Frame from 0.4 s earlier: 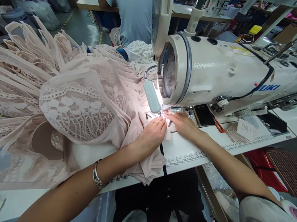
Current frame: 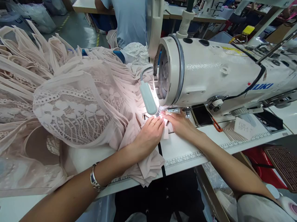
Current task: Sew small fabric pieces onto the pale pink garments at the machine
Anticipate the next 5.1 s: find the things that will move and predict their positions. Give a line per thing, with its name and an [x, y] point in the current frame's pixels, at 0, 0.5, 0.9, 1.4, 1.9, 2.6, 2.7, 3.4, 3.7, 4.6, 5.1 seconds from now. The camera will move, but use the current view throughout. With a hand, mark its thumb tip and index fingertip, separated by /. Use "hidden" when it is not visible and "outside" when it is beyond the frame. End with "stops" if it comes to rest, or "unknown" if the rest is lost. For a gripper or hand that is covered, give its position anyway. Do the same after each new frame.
pale pink lace bra bundle: [95, 110] [95, 110] [93, 109] [92, 108] [92, 107] [92, 107] [91, 107] [90, 109] [91, 108] [100, 104] [96, 104]
small pale pink fabric piece: [166, 128] [165, 127] [165, 123] [161, 120] [163, 120] [161, 121] [161, 121] [161, 120] [160, 119] [164, 116] [164, 118]
left hand: [158, 127]/[164, 123] [155, 126]/[164, 122] [154, 123]/[158, 124] [151, 119]/[152, 125] [151, 123]/[158, 121] [152, 124]/[160, 126] [152, 125]/[159, 125] [149, 123]/[157, 126] [151, 121]/[157, 122] [146, 123]/[151, 125] [146, 117]/[152, 118]
right hand: [168, 121]/[160, 117] [166, 120]/[159, 118] [171, 119]/[161, 117] [172, 121]/[162, 121] [174, 119]/[164, 120] [172, 125]/[163, 129] [171, 125]/[163, 130] [171, 124]/[161, 125] [171, 124]/[160, 122] [171, 120]/[161, 112] [171, 120]/[164, 121]

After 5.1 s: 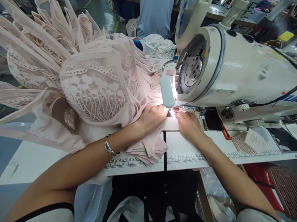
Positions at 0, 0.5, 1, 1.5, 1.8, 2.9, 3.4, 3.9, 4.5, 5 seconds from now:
small pale pink fabric piece: hidden hidden hidden hidden hidden hidden hidden [184, 120] [172, 123] [173, 122]
left hand: [157, 110]/[161, 113] [156, 111]/[160, 113] [156, 113]/[160, 112] [154, 114]/[158, 119] [157, 113]/[160, 117] [160, 122]/[165, 127] [158, 120]/[167, 120] [161, 125]/[168, 119] [161, 125]/[169, 120] [162, 128]/[171, 124]
right hand: [180, 118]/[172, 118] [179, 120]/[171, 113] [184, 121]/[170, 113] [182, 120]/[169, 111] [180, 119]/[169, 113] [197, 124]/[193, 120] unknown

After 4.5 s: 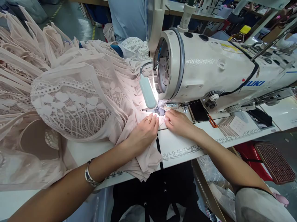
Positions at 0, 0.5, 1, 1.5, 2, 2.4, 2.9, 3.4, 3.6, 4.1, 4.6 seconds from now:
pale pink lace bra bundle: [93, 105] [92, 104] [92, 104] [94, 103] [94, 104] [94, 104] [95, 105] [93, 103] [92, 103] [90, 99] [90, 101]
small pale pink fabric piece: [162, 121] [163, 121] [161, 118] [163, 117] [163, 117] [162, 117] [162, 116] [159, 115] stops
left hand: [151, 126]/[159, 119] [153, 129]/[161, 123] [154, 125]/[160, 119] [157, 124]/[162, 119] [156, 124]/[162, 118] [155, 123]/[162, 116] [154, 122]/[161, 115] [148, 117]/[153, 119] [151, 117]/[153, 118] [156, 118]/[154, 123] [152, 120]/[156, 121]
right hand: [165, 119]/[165, 121] [163, 114]/[164, 118] [162, 120]/[159, 118] [169, 116]/[159, 114] [172, 116]/[158, 113] [168, 115]/[157, 113] [169, 116]/[156, 111] [170, 118]/[159, 118] [170, 118]/[159, 117] [170, 117]/[160, 119] [168, 121]/[160, 124]

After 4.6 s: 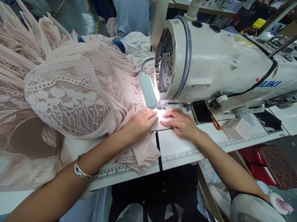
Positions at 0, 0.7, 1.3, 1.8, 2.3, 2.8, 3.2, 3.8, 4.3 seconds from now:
pale pink lace bra bundle: [89, 99] [89, 98] [90, 98] [93, 99] [94, 95] stops
small pale pink fabric piece: [161, 115] [160, 113] [159, 113] [166, 110] [165, 118] [164, 118] [164, 118] [163, 115] [166, 109]
left hand: [153, 119]/[157, 120] [155, 119]/[155, 118] [156, 118]/[153, 116] [156, 118]/[154, 114] [156, 114]/[156, 114] [155, 114]/[155, 114] [155, 114]/[157, 110] [155, 114]/[156, 109] [145, 112]/[148, 110]
right hand: [170, 121]/[161, 124] [171, 119]/[159, 118] [170, 119]/[157, 113] [169, 116]/[161, 111] [172, 117]/[161, 111] [175, 118]/[160, 112] [174, 118]/[159, 110] [171, 116]/[160, 110] [172, 115]/[165, 111]

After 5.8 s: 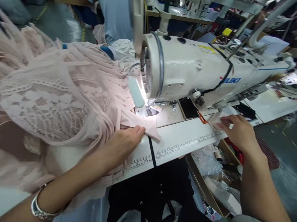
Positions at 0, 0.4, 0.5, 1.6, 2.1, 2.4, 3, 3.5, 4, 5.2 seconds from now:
pale pink lace bra bundle: [70, 108] [64, 108] [68, 107] [77, 105] [76, 105] [76, 104] [78, 105] [77, 104] [77, 104] [74, 104]
small pale pink fabric piece: [218, 120] [207, 117] [193, 124] [152, 118] [154, 119] [152, 117] [155, 117] [155, 116] [154, 116] [150, 115]
left hand: [134, 135]/[137, 141] [142, 131]/[150, 131] [140, 133]/[152, 131] [142, 122]/[149, 116] [143, 127]/[153, 121] [143, 123]/[150, 122] [150, 125]/[155, 118] [147, 123]/[154, 117] [145, 121]/[154, 117] [140, 116]/[144, 119]
right hand: [218, 119]/[220, 120] [218, 113]/[212, 116] [203, 114]/[197, 117] [155, 115]/[156, 119] [155, 114]/[157, 119] [154, 119]/[151, 119] [163, 117]/[150, 113] [161, 116]/[149, 112] [162, 115]/[149, 112] [165, 117]/[152, 116]

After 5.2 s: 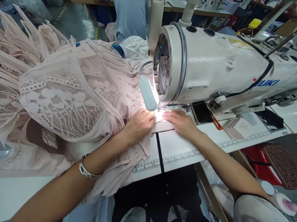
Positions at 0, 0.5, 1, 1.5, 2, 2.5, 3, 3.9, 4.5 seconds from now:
pale pink lace bra bundle: [86, 102] [81, 99] [82, 99] [82, 97] [80, 99] [77, 99] [86, 98] [92, 97] [91, 99]
small pale pink fabric piece: [159, 117] [161, 115] [161, 117] [160, 116] [160, 116] [160, 116] [158, 115] [166, 119] [165, 120]
left hand: [150, 117]/[153, 120] [155, 118]/[159, 119] [158, 120]/[158, 125] [157, 120]/[158, 125] [151, 121]/[155, 123] [155, 120]/[156, 121] [155, 119]/[155, 115] [150, 115]/[156, 112] [150, 116]/[156, 113]
right hand: [175, 119]/[162, 117] [173, 117]/[162, 119] [171, 119]/[163, 123] [170, 120]/[161, 123] [171, 123]/[160, 125] [172, 121]/[160, 121] [171, 120]/[158, 116] [170, 116]/[164, 117] [174, 119]/[160, 114]

